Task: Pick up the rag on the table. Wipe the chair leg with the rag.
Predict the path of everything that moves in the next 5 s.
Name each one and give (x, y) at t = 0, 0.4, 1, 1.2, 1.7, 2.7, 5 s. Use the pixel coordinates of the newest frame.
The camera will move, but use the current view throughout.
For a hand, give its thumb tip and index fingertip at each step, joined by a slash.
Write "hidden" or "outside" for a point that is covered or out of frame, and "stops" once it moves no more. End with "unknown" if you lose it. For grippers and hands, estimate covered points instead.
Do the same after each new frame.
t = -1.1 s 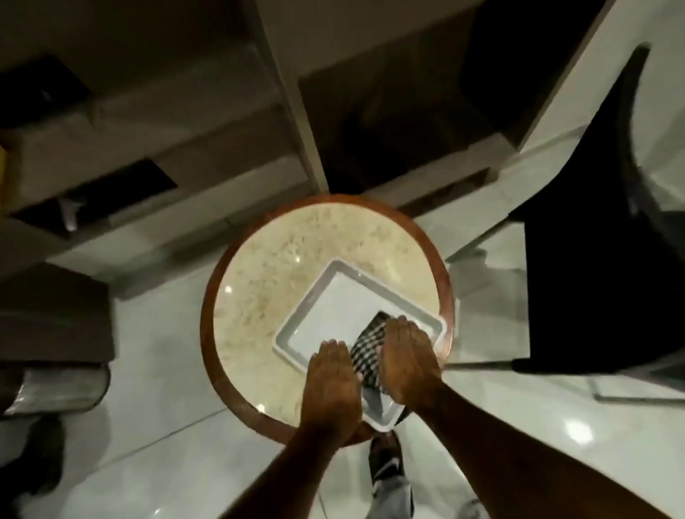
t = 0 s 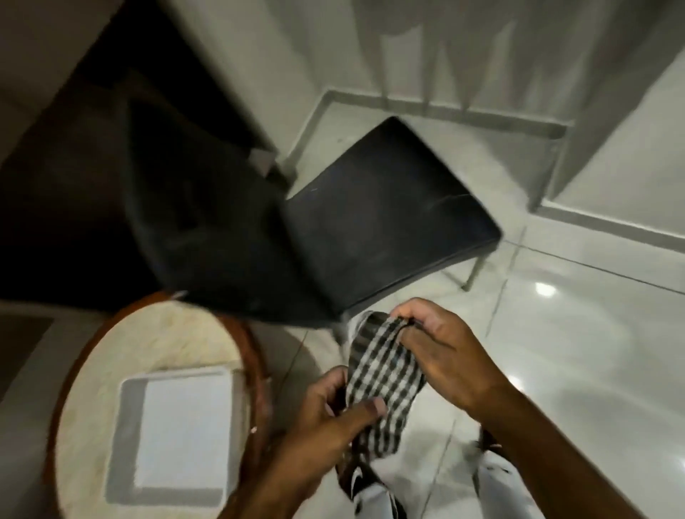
black and white checkered rag: (382, 380) (569, 294) (480, 254) (474, 265) (461, 271) (398, 338) (330, 357)
left hand: (387, 406)/(380, 382) (581, 310)/(577, 297) (495, 247)/(489, 245) (489, 244)/(488, 247) (486, 241)/(488, 246) (383, 293)/(413, 276) unknown
right hand: (399, 329)/(379, 328) (586, 266)/(566, 274) (459, 263)/(489, 250) (462, 271)/(483, 263) (459, 269)/(483, 268) (382, 353)/(410, 329) (338, 349)/(340, 349)

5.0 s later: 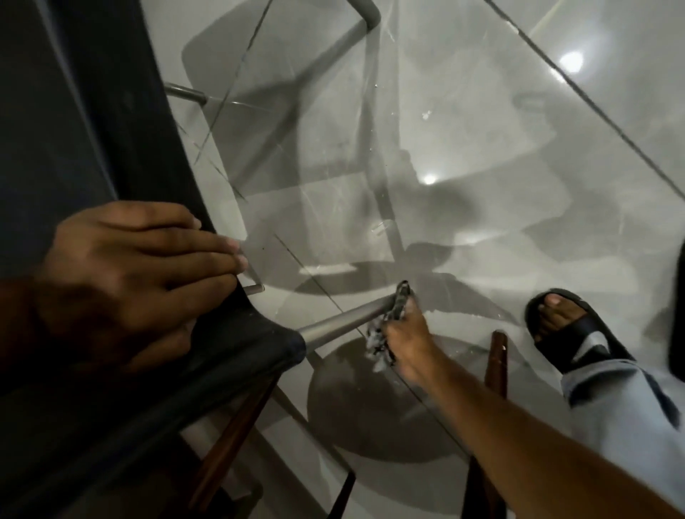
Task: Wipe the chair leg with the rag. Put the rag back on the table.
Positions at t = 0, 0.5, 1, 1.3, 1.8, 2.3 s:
black and white checkered rag: (385, 326) (628, 360) hidden hidden hidden hidden
right hand: (377, 308)/(381, 301) (571, 443)/(515, 188) unknown

